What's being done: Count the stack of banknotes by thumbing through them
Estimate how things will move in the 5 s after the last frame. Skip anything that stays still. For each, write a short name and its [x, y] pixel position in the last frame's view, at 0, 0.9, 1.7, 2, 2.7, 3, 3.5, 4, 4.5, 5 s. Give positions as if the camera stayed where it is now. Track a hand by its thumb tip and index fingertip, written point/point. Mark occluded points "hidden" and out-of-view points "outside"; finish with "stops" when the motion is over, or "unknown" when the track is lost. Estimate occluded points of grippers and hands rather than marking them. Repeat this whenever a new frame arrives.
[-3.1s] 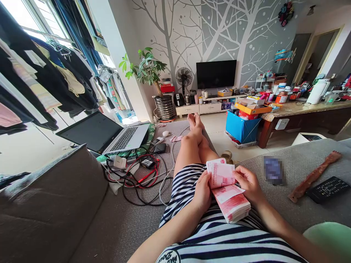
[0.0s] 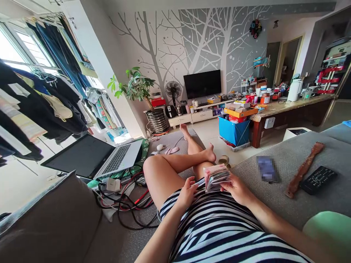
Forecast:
stack of banknotes: [217, 178] [210, 168] [214, 178] [218, 178] [222, 182] [223, 183] [213, 180] [212, 181] [213, 181] [215, 188]
left hand: [197, 184]/[197, 178] [197, 169]/[197, 164] [214, 179]/[216, 176] [221, 179]/[225, 181] [219, 177]/[226, 180] [220, 179]/[226, 181] [214, 181]/[215, 179] [208, 179]/[214, 177] [211, 179]/[216, 179] [212, 180]/[215, 178]
right hand: [219, 182]/[214, 181] [212, 172]/[213, 174] [219, 178]/[216, 177] [220, 175]/[218, 164] [224, 170]/[215, 171] [226, 170]/[215, 172] [220, 177]/[226, 183] [221, 180]/[223, 186] [223, 180]/[223, 188] [226, 177]/[226, 189]

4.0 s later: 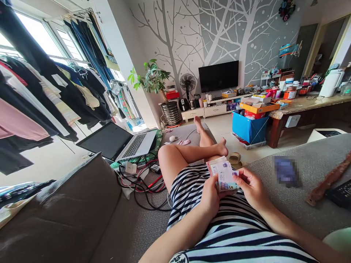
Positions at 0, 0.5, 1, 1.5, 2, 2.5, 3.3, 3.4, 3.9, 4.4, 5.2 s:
stack of banknotes: [222, 175] [223, 176] [226, 183] stops
left hand: [219, 173]/[225, 172] [221, 173]/[227, 173] [223, 174]/[226, 172] [223, 175]/[227, 173] [221, 173]/[227, 173] [221, 174]/[226, 174] [225, 177]/[226, 174] [222, 174]/[225, 172] [222, 174]/[227, 174] [223, 175]/[226, 174] [221, 173]/[226, 174]

